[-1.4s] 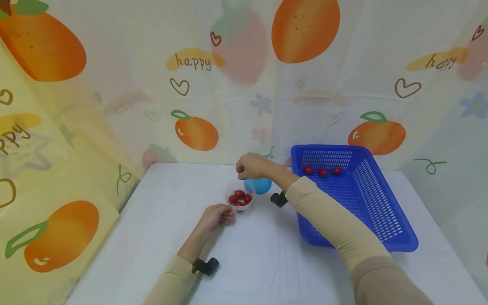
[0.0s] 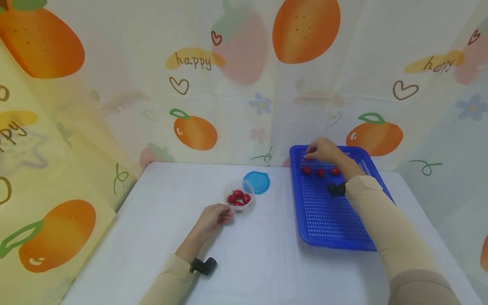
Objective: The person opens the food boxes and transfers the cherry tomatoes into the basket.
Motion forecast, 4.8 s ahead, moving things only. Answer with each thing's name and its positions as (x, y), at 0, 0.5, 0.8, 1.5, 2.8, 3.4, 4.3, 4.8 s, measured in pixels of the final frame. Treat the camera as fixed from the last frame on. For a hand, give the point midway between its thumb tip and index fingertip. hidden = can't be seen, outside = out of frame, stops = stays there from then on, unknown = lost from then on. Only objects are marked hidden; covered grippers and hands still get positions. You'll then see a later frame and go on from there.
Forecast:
red cherry tomato: (231, 199) (231, 199) (231, 199) (231, 199) (231, 199) (231, 199) (231, 196) (242, 180)
right hand: (301, 156) (300, 172) (298, 177) (298, 168) (232, 183) (228, 199) (225, 198) (237, 183)

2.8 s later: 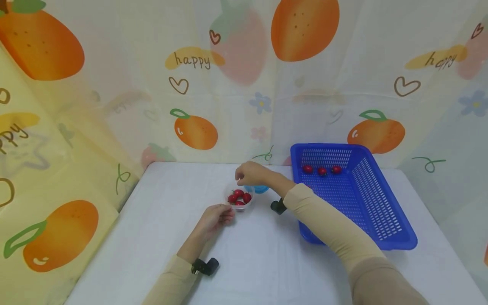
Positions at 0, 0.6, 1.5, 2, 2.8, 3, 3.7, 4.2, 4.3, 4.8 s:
red cherry tomato: (233, 198) (233, 198) (232, 195) (243, 179) (300, 161) (305, 160) (306, 175) (306, 179) stops
right hand: (233, 183) (228, 198) (226, 197) (238, 182) (294, 162) (299, 162) (299, 177) (300, 175) (301, 175) (299, 161)

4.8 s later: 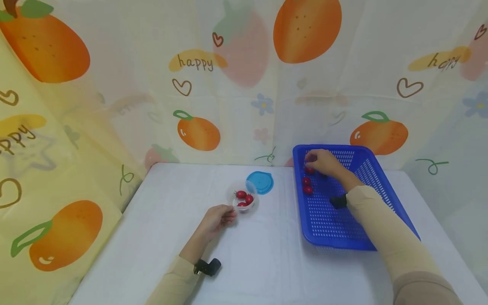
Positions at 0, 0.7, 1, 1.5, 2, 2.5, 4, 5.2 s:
red cherry tomato: (241, 195) (241, 195) (241, 195) (241, 195) (241, 195) hidden (239, 190) (292, 148)
right hand: (301, 162) (274, 160) (256, 165) (237, 180) (231, 190) (234, 197) (234, 192) (286, 150)

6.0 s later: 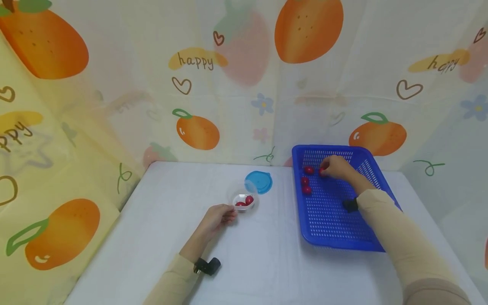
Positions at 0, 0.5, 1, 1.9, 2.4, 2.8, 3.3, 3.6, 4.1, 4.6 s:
red cherry tomato: (323, 170) (317, 178) hidden hidden (323, 184) stops
red cherry tomato: (249, 200) (249, 200) (249, 200) (249, 200) (249, 200) (249, 200) (249, 192) (248, 187) (248, 178) (271, 161)
right hand: (315, 171) (308, 180) (307, 176) (265, 161) (237, 190) (237, 199) (238, 203) (236, 199) (242, 183) (262, 167)

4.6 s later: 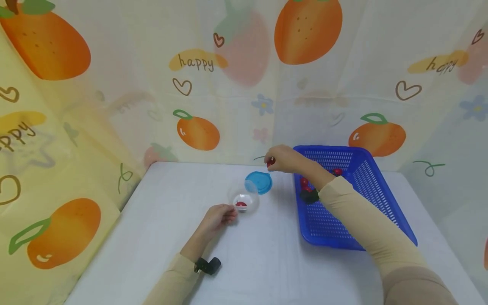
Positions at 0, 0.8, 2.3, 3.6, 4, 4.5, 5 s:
red cherry tomato: (271, 162) (325, 167) (336, 182) stops
right hand: (262, 167) (317, 170) (324, 166) (245, 171) (234, 194) (234, 203) (233, 205)

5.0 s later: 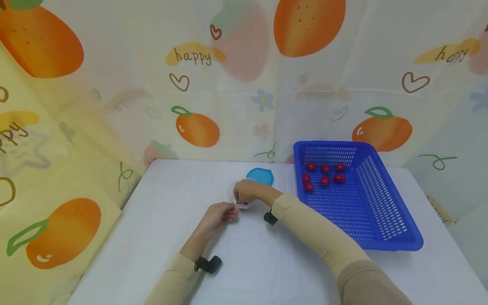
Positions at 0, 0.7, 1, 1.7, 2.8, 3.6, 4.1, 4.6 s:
red cherry tomato: (243, 202) (242, 201) (241, 194) (253, 172) (316, 159) hidden hidden hidden
right hand: (233, 203) (234, 202) (233, 194) (247, 173) (309, 162) (345, 171) (344, 177) (341, 179)

